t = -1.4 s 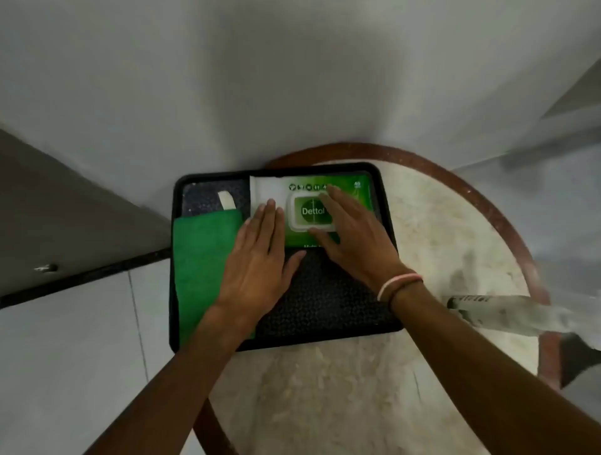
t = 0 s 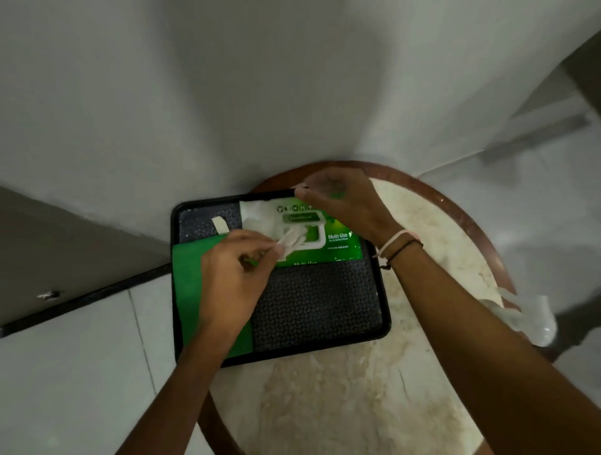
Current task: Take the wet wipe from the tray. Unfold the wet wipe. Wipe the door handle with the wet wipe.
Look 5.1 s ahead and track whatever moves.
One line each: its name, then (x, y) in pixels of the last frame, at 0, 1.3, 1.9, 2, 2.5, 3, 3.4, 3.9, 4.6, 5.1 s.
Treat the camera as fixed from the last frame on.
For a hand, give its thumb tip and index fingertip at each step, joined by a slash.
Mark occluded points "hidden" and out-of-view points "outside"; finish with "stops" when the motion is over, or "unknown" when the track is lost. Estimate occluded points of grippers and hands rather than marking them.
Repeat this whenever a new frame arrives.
flip lid of green Dettol wipes pack: (304, 205) (301, 218) (301, 218) (301, 218) (301, 218) (301, 218) (301, 218) (301, 218) (301, 218) hidden

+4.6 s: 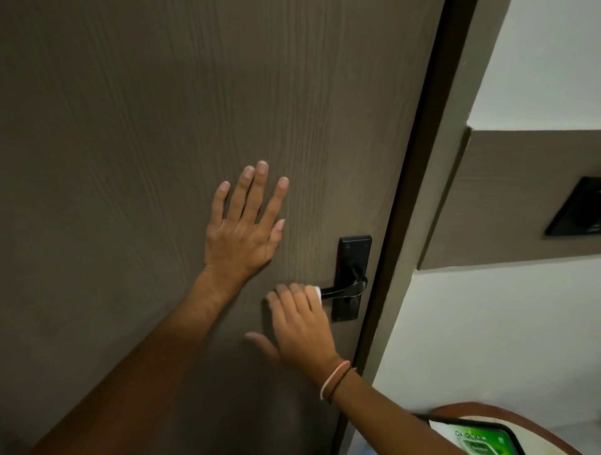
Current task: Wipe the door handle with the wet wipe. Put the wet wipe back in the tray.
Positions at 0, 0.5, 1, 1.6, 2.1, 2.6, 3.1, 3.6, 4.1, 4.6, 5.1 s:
white wet wipe: (312, 295) (318, 285) (316, 287) (361, 284) (354, 274) (298, 286) (343, 291) (329, 285) (327, 284) (348, 303) (278, 326)
right hand: (250, 325)/(277, 290) (314, 323)/(314, 287) (290, 334)/(300, 285) (328, 321)/(358, 275) (301, 313)/(320, 279) (257, 328)/(265, 283) (325, 318)/(328, 285) (289, 329)/(305, 280) (319, 302)/(303, 279) (353, 306)/(366, 291) (295, 325)/(285, 310)

